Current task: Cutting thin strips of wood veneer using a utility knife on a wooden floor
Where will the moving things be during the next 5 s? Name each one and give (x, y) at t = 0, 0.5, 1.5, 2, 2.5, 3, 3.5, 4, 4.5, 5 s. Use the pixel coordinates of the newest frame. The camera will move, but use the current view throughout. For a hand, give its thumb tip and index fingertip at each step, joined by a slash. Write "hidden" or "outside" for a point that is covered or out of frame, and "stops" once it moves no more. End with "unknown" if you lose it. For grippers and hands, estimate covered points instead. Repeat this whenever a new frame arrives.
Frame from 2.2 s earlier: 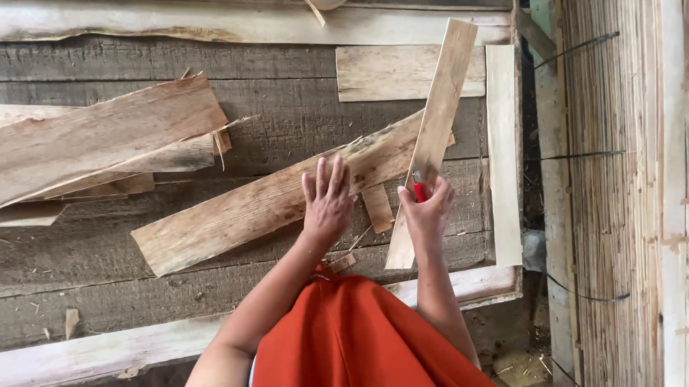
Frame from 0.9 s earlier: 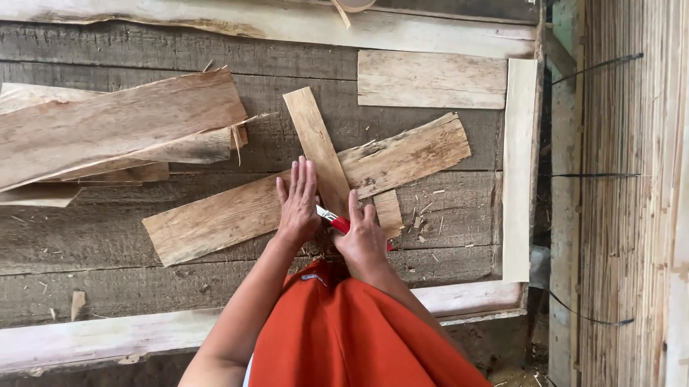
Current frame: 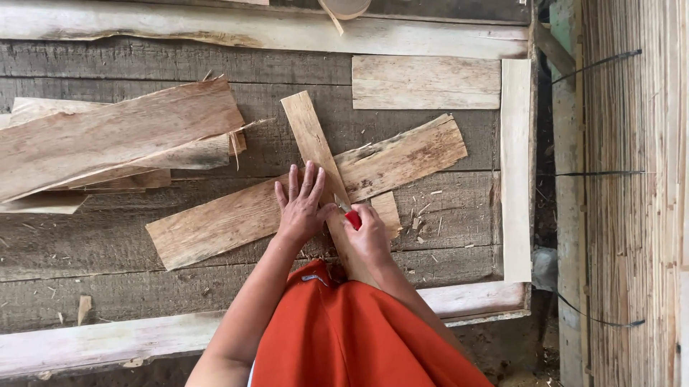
red utility knife: (353, 219) (379, 201) (362, 193) (359, 185) (339, 184) (342, 186) (353, 215) (349, 182) (340, 175) (352, 213)
long brown veneer sheet: (304, 196) (301, 196) (300, 200) (299, 203) (294, 207) (298, 208) (300, 198) stops
right hand: (342, 224)/(350, 209) (360, 201)/(373, 196) (354, 195)/(363, 174) (351, 188)/(358, 184) (334, 188)/(342, 185) (340, 194)/(347, 187) (353, 224)/(359, 214) (347, 192)/(356, 191) (338, 182)/(347, 178) (354, 221)/(359, 216)

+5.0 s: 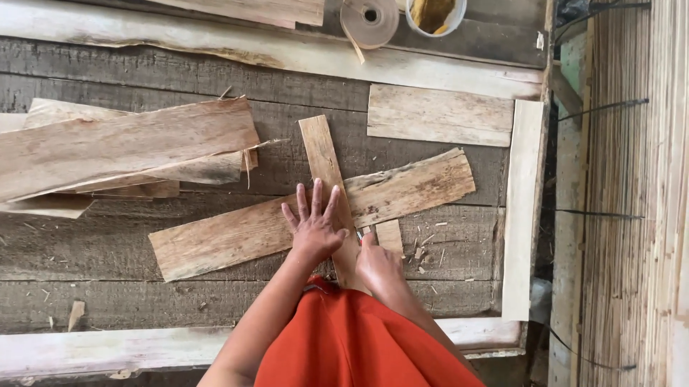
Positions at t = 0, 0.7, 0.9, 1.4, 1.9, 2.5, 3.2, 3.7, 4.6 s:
red utility knife: (362, 240) (351, 197) (353, 203) (364, 241) (356, 202) (355, 213) (372, 239) (353, 190) (368, 248)
right hand: (363, 248)/(368, 242) (349, 203)/(356, 201) (352, 212)/(359, 209) (365, 247)/(369, 246) (353, 208)/(361, 204) (354, 220)/(362, 215) (368, 247)/(374, 248) (350, 204)/(359, 195) (367, 256)/(372, 252)

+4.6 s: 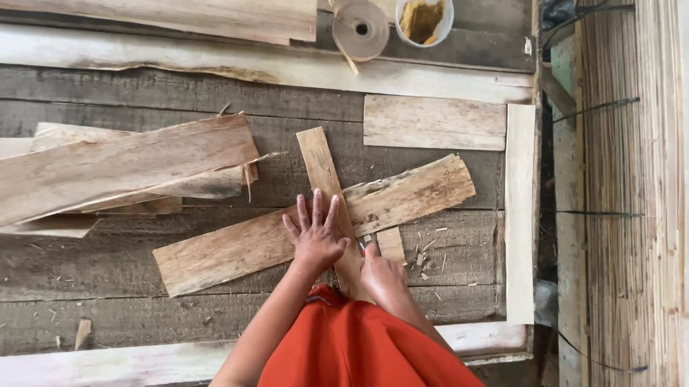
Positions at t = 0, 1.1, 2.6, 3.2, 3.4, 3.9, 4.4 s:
narrow wooden straightedge strip: (335, 217) (332, 215) (334, 223) (372, 220) (332, 221) stops
red utility knife: (364, 248) (392, 283) stops
long brown veneer sheet: (311, 229) (246, 248) (238, 242) (244, 228) (259, 218) (284, 241) (331, 226)
short veneer piece with dark knots: hidden (428, 200) (291, 280) (280, 279) stops
left hand: (346, 242)/(333, 198) (342, 242)/(331, 198) (286, 234)/(281, 216) (281, 207)/(277, 189) (286, 201)/(293, 177) (324, 215)/(339, 193) (360, 208)/(373, 176)
right hand: (365, 258)/(370, 254) (421, 215)/(422, 223) (352, 241)/(350, 224) (375, 232)/(374, 225) (377, 226)/(376, 215) (410, 213)/(403, 216) (357, 253)/(356, 242)

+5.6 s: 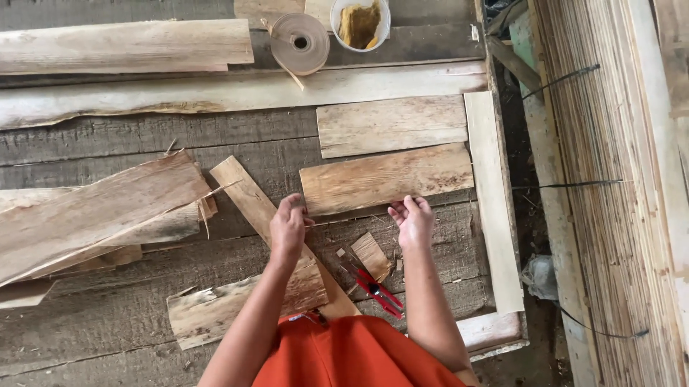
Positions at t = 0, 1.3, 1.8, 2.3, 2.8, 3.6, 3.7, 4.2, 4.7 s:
long brown veneer sheet: (386, 178) (375, 175) (368, 183) (368, 184) (370, 184) (370, 184) (372, 182) (373, 192) (371, 192)
left hand: (300, 212)/(302, 197) (319, 207)/(299, 179) (339, 203)/(303, 179) (335, 206)/(308, 183) (333, 207)/(313, 183) (328, 204)/(307, 181) (329, 204)/(309, 181) (371, 213)/(353, 170) (378, 222)/(375, 172)
right hand: (410, 196)/(410, 197) (401, 182)/(429, 166) (396, 188)/(426, 165) (403, 181)/(432, 158) (405, 182)/(432, 162) (442, 170)/(457, 163) (444, 168)/(457, 162) (444, 178)/(458, 170) (453, 175)/(461, 168)

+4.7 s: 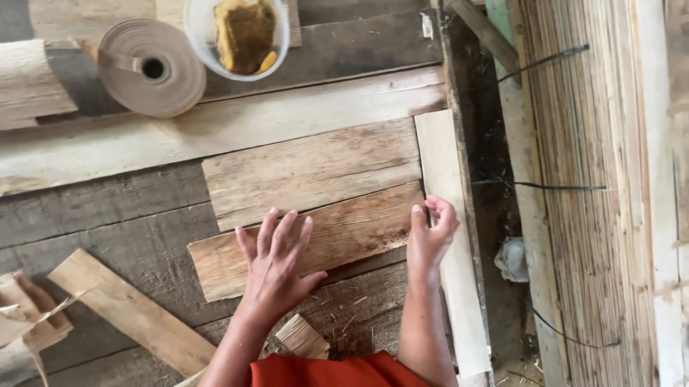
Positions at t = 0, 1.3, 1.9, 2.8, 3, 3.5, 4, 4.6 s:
long brown veneer sheet: (309, 242) (311, 241) (312, 243) (315, 238) (307, 238) (315, 229) (319, 229) (322, 229)
left hand: (321, 278)/(311, 221) (329, 275)/(312, 220) (335, 277)/(313, 220) (333, 265)/(319, 218) (328, 267)/(314, 219) (319, 256)/(283, 214) (297, 255)/(249, 217) (282, 243)/(252, 218)
right hand: (414, 209)/(425, 199) (419, 207)/(425, 199) (421, 210)/(427, 204) (405, 210)/(408, 197) (356, 214)/(375, 184) (355, 210)/(374, 180) (359, 209)/(377, 179) (361, 210)/(380, 179)

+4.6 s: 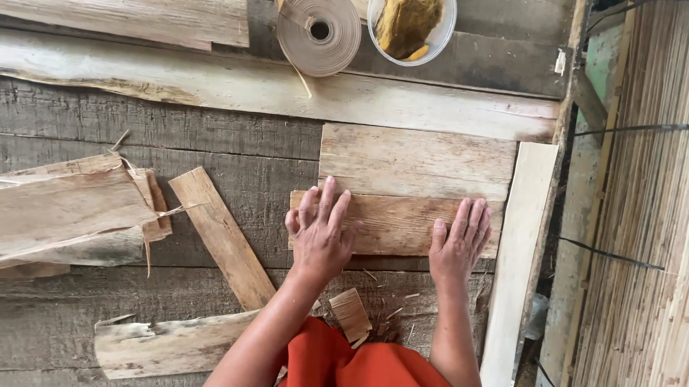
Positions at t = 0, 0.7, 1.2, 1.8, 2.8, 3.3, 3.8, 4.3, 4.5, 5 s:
narrow wooden straightedge strip: (233, 252) (233, 252) (233, 252) (240, 286) outside stops
red utility knife: hidden hidden (328, 336) (331, 338) hidden hidden (360, 367) outside outside outside
long brown veneer sheet: (395, 225) (395, 219) (395, 240) (378, 272) stops
short veneer piece with dark knots: (181, 345) (181, 345) (181, 345) (181, 345) outside outside outside stops
small rectangular veneer offcut: (351, 314) (351, 314) (351, 314) (348, 291) (338, 296) (359, 275) (364, 292) (287, 324) (265, 328) (186, 340)
tiny wood scrap: hidden hidden hidden hidden outside outside outside (239, 347) (214, 352) (157, 364)
left hand: (363, 225)/(347, 193) (350, 217)/(349, 192) (354, 223)/(347, 189) (285, 288)/(290, 262) (192, 342)/(200, 342) (267, 326)/(271, 310) (280, 315)/(280, 309) (253, 343)/(254, 333) (249, 348)/(258, 332) (159, 328)/(130, 302)
right hand: (440, 220)/(467, 198) (356, 217)/(368, 189) (369, 221)/(379, 200) (337, 313)/(346, 304) (311, 313)/(319, 296) (346, 284)/(373, 271) (355, 296)/(371, 285) (285, 335)/(298, 321) (260, 336)/(275, 322) (211, 344)/(222, 321)

